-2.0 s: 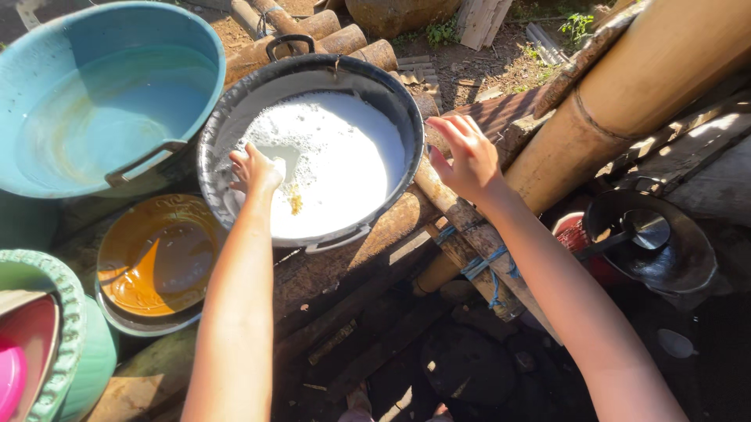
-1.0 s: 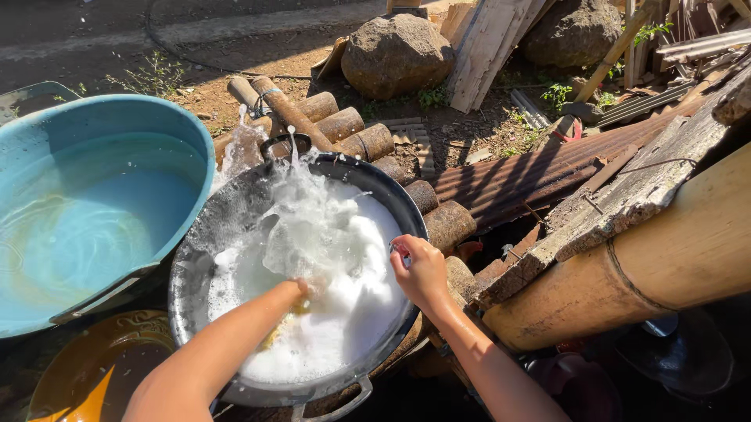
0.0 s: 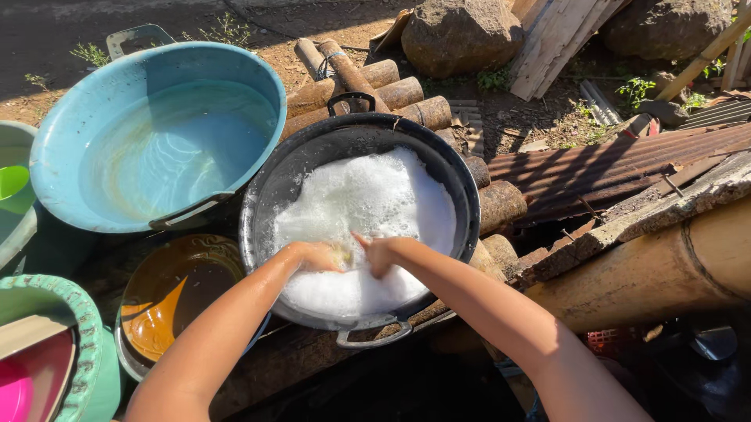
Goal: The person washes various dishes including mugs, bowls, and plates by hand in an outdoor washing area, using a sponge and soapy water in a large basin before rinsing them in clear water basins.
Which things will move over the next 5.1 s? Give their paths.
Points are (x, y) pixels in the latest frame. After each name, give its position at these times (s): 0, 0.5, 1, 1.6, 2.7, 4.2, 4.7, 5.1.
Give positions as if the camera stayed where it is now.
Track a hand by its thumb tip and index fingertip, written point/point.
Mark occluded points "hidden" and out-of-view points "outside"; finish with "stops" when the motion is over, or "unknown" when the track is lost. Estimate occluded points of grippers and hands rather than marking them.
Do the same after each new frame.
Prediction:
yellow sponge: (340, 252) (340, 253) (405, 156) (392, 141) (394, 149) (382, 195) stops
steel wool scourer: hidden (402, 244) (460, 146) (457, 128) (455, 134) (413, 210) stops
left hand: (341, 268)/(336, 257) (345, 257)/(349, 254) (360, 219)/(355, 216) (362, 208)/(358, 206) (369, 239)/(364, 228) (334, 251)/(327, 242) (316, 209)/(300, 201) (183, 213)/(176, 186)
right hand: (377, 272)/(356, 242) (389, 241)/(377, 223) (423, 162)/(420, 137) (411, 152)/(403, 127) (415, 147)/(406, 128) (344, 218)/(342, 208) (327, 187)/(325, 178) (224, 220)/(205, 199)

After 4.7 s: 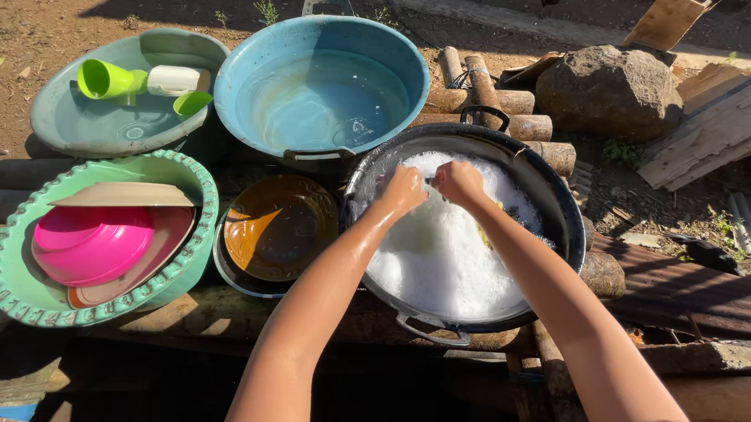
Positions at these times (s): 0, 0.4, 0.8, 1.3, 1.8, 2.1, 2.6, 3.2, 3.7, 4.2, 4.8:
yellow sponge: (487, 229) (487, 229) (487, 229) (487, 229) (487, 229) (487, 229) (487, 229) (487, 229) (479, 223) (479, 169) (500, 164)
clear glass mug: hidden hidden hidden hidden (169, 240) (174, 244) (127, 152) (450, 155) (546, 188) (501, 187) (483, 171)
pink plastic bowl: (92, 243) (92, 243) (92, 243) (117, 226) (124, 211) (123, 219) (126, 246) stops
left hand: (422, 203)/(411, 191) (331, 165)/(332, 141) (162, 188)/(155, 169) (146, 254)/(172, 225) (132, 208)/(148, 190) (106, 218)/(115, 196) (86, 166)/(92, 147) (408, 128)/(428, 139) (474, 236)/(485, 211) (468, 175)/(456, 157) (478, 202)/(478, 196)
right hand: (436, 188)/(437, 179) (355, 182)/(348, 160) (284, 220)/(291, 204) (202, 234)/(190, 222) (195, 252)/(179, 215) (193, 226)/(182, 208) (177, 166)/(141, 134) (451, 154)/(469, 139) (576, 174)/(558, 173) (525, 175)/(506, 181) (498, 174)/(497, 168)

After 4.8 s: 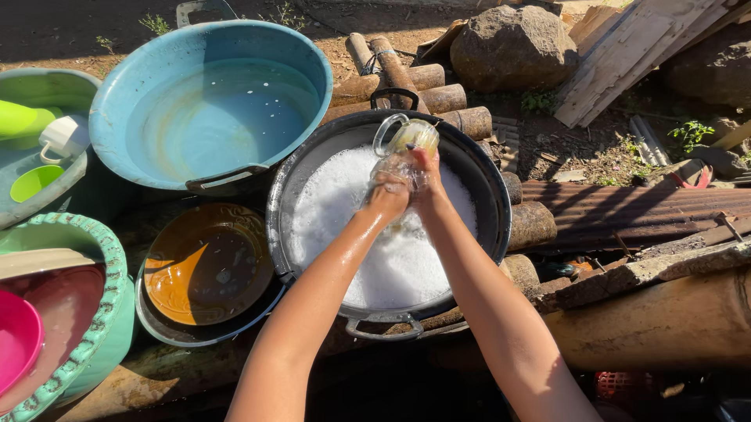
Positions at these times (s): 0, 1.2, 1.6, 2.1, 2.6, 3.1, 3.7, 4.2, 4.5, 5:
yellow sponge: (417, 141) (364, 193) (348, 213) (407, 152) (338, 174) (381, 177) (397, 159) (354, 229) stops
clear glass mug: (406, 150) (408, 139) (421, 160) (418, 159) (411, 159) (418, 160) (390, 153) (386, 134) (317, 94) (252, 132)
left hand: (409, 182)/(409, 175) (362, 176)/(377, 175) (346, 192)/(349, 178) (401, 108)/(399, 112) (337, 166)/(325, 170) (386, 175)/(376, 157) (388, 146)/(407, 140) (357, 165)/(330, 114) (290, 96)/(288, 72) (242, 148)/(234, 122)
right hand: (420, 150)/(419, 143) (415, 144)/(427, 129) (438, 148)/(444, 152) (405, 151)/(410, 134) (439, 140)/(440, 139) (450, 158)/(425, 153) (397, 152)/(423, 135) (410, 115)/(419, 106) (362, 84)/(349, 90) (302, 157)/(302, 148)

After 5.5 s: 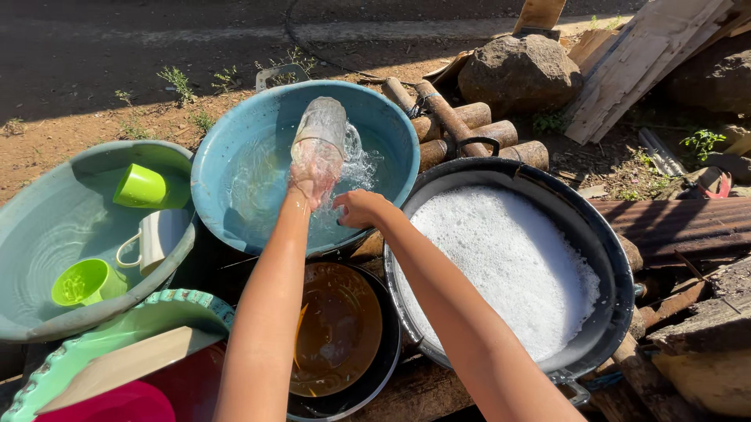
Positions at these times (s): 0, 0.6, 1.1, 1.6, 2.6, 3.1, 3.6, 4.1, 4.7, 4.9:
clear glass mug: (319, 138) (320, 171) (329, 145) (308, 111) outside stops
pink plastic bowl: (111, 407) (111, 407) (111, 407) (111, 407) (111, 407) outside (125, 351) (302, 308) (299, 327) (299, 327)
beige deep plate with brown rim: (129, 366) (129, 366) (129, 366) (129, 366) (129, 366) (129, 366) (129, 366) (129, 366) (110, 368) (121, 359)
left hand: (320, 159)/(321, 151) (311, 185)/(310, 157) (324, 163)/(325, 151) (309, 131)/(292, 107) (56, 272)/(65, 265) outside (134, 415)/(92, 390) (87, 414)/(59, 391) outside/(22, 394) (121, 395)/(98, 388)
right hand: (347, 223)/(346, 216) (350, 218)/(339, 207) (345, 216)/(351, 213) (347, 213)/(352, 208) (176, 402)/(135, 404) outside (191, 313)/(197, 319) (310, 346)/(302, 315) (115, 418)/(126, 399) (111, 379)/(110, 361)

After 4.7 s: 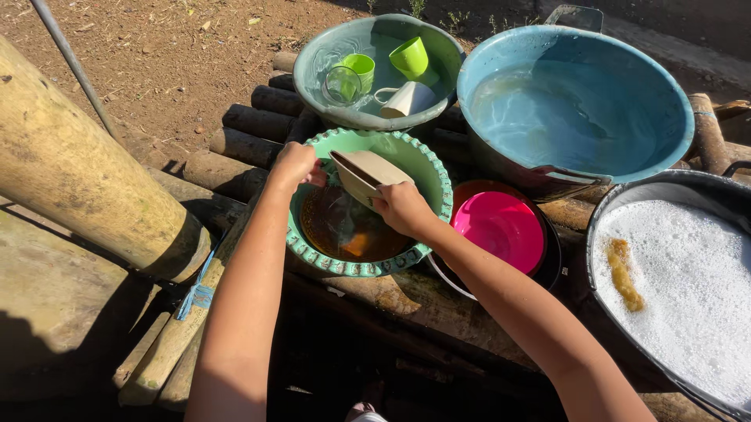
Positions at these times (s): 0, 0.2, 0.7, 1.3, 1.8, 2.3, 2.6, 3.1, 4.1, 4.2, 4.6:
bunch of metal spoons: hidden hidden hidden (321, 146) (654, 186) (656, 275) stops
beige deep plate with brown rim: (370, 178) (386, 175) (404, 152) (405, 151) (377, 188) (383, 170) (413, 159) (432, 137) (441, 131) (441, 133) (447, 133)
amber patterned plate: (352, 225) (352, 225) (352, 225) (352, 225) (352, 225) (352, 225) (352, 225) (352, 225) (388, 206) (393, 205) (404, 201)
left hand: (317, 154)/(324, 161) (356, 199)/(341, 188) (380, 182)/(351, 175) (327, 109)/(314, 109) (653, 145)/(634, 145) (549, 116)/(557, 117) (337, 127)/(337, 134) (337, 197)/(326, 191) (335, 192)/(318, 184) (338, 187)/(326, 176) (338, 186)/(342, 191)
right hand: (374, 204)/(380, 199) (398, 179)/(401, 169) (427, 155)/(428, 146) (431, 155)/(429, 153) (388, 209)/(393, 204) (407, 186)/(405, 179) (444, 158)/(443, 166) (468, 149)/(467, 157) stops

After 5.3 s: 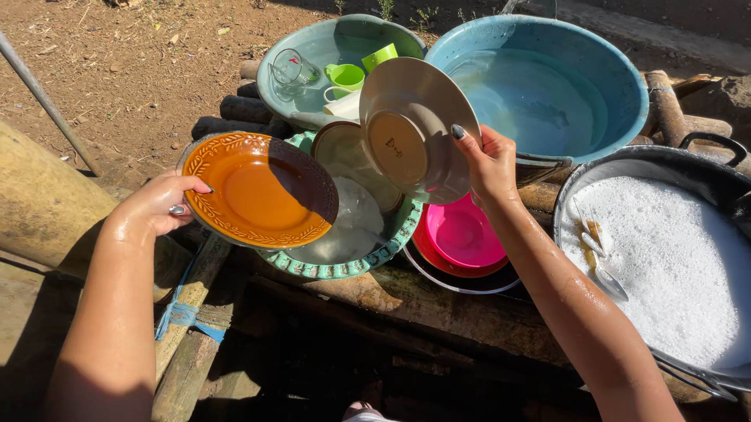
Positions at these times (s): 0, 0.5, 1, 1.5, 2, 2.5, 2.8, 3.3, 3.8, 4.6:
beige deep plate with brown rim: (417, 131) (649, 154) (709, 270) (711, 266) (711, 266) (711, 266) (711, 266) (711, 266) hidden hidden
amber patterned plate: (261, 190) (341, 166) (489, 174) (501, 178) (430, 153) (496, 118) (556, 156) (717, 240) (664, 264) (651, 248)
clear patterned glass plate: (246, 193) (323, 179) (464, 183) (486, 188) (413, 165) (372, 159) (382, 155) (605, 193) (647, 234) (651, 245)
beige plate with dark rim line: (350, 158) (350, 158) (350, 158) (350, 158) (350, 158) (350, 158) (350, 158) (350, 158) (350, 158) (359, 181)
left hand: (208, 192)/(205, 183) (276, 183)/(277, 172) (403, 182)/(404, 164) (418, 164)/(433, 168) (339, 147)/(356, 150) (317, 123)/(323, 120) (318, 116)/(327, 119) (547, 159)/(550, 158) (595, 213)/(587, 202) (318, 220)/(311, 209)
right hand: (457, 132)/(452, 132) (682, 174)/(682, 172) (616, 242)/(620, 230) (538, 185)/(553, 211) (487, 143)/(488, 157) (552, 78)/(558, 94) (631, 113)/(632, 119) outside (682, 220)/(696, 225) (382, 169)/(389, 169)

